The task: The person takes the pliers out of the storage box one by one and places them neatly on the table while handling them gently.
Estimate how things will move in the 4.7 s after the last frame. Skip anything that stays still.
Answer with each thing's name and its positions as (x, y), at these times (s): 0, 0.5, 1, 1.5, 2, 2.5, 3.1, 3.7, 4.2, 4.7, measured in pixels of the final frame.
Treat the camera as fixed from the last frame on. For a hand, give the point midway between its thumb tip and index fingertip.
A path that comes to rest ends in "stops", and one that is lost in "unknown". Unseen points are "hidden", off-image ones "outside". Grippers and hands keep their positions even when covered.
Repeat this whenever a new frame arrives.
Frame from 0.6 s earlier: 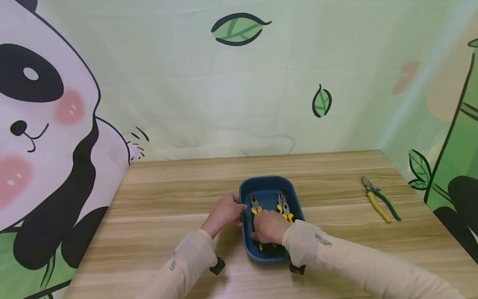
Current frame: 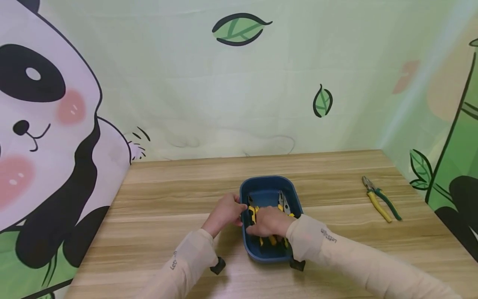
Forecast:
yellow and black combination pliers: (254, 212) (256, 211) (260, 205) (261, 202) (260, 202) (260, 201) (261, 201) (262, 199) (261, 194) (263, 183)
right hand: (252, 222) (254, 218) (256, 209) (259, 203) (259, 203) (258, 202) (260, 202) (262, 202) (262, 197) (264, 188)

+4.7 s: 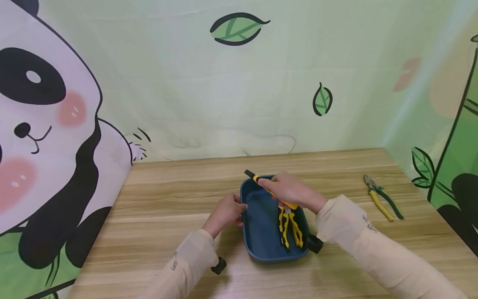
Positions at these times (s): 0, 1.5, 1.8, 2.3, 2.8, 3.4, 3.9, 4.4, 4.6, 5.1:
yellow and black combination pliers: (262, 183) (265, 163) (263, 163) (266, 164) (265, 165) (265, 165) (268, 165) (276, 164) (280, 163) (285, 163)
right hand: (263, 188) (262, 169) (259, 170) (260, 172) (261, 172) (262, 168) (266, 170) (273, 170) (277, 169) (282, 170)

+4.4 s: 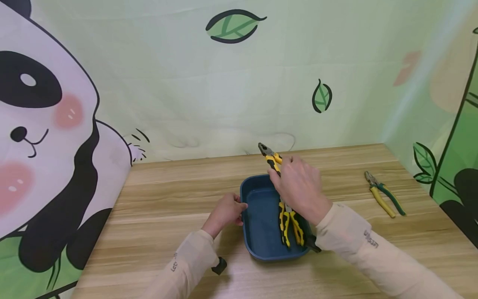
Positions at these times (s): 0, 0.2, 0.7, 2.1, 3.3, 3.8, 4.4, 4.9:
yellow and black combination pliers: (276, 163) (279, 162) (285, 161) (305, 160) (327, 156) (338, 156) (351, 156) (360, 156)
right hand: (273, 169) (276, 168) (281, 169) (300, 168) (319, 166) (329, 166) (340, 164) (349, 165)

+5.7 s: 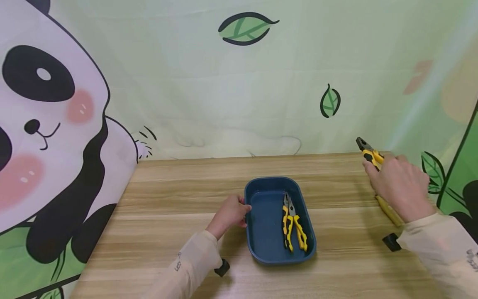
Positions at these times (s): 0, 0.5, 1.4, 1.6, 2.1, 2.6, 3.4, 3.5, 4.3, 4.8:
yellow and black combination pliers: (374, 159) (374, 158) (373, 164) (371, 166) (371, 169) (368, 172) (365, 176) (365, 177) (363, 182) (362, 185)
right hand: (361, 165) (361, 164) (360, 173) (359, 173) (359, 176) (357, 180) (352, 185) (352, 185) (350, 191) (351, 191)

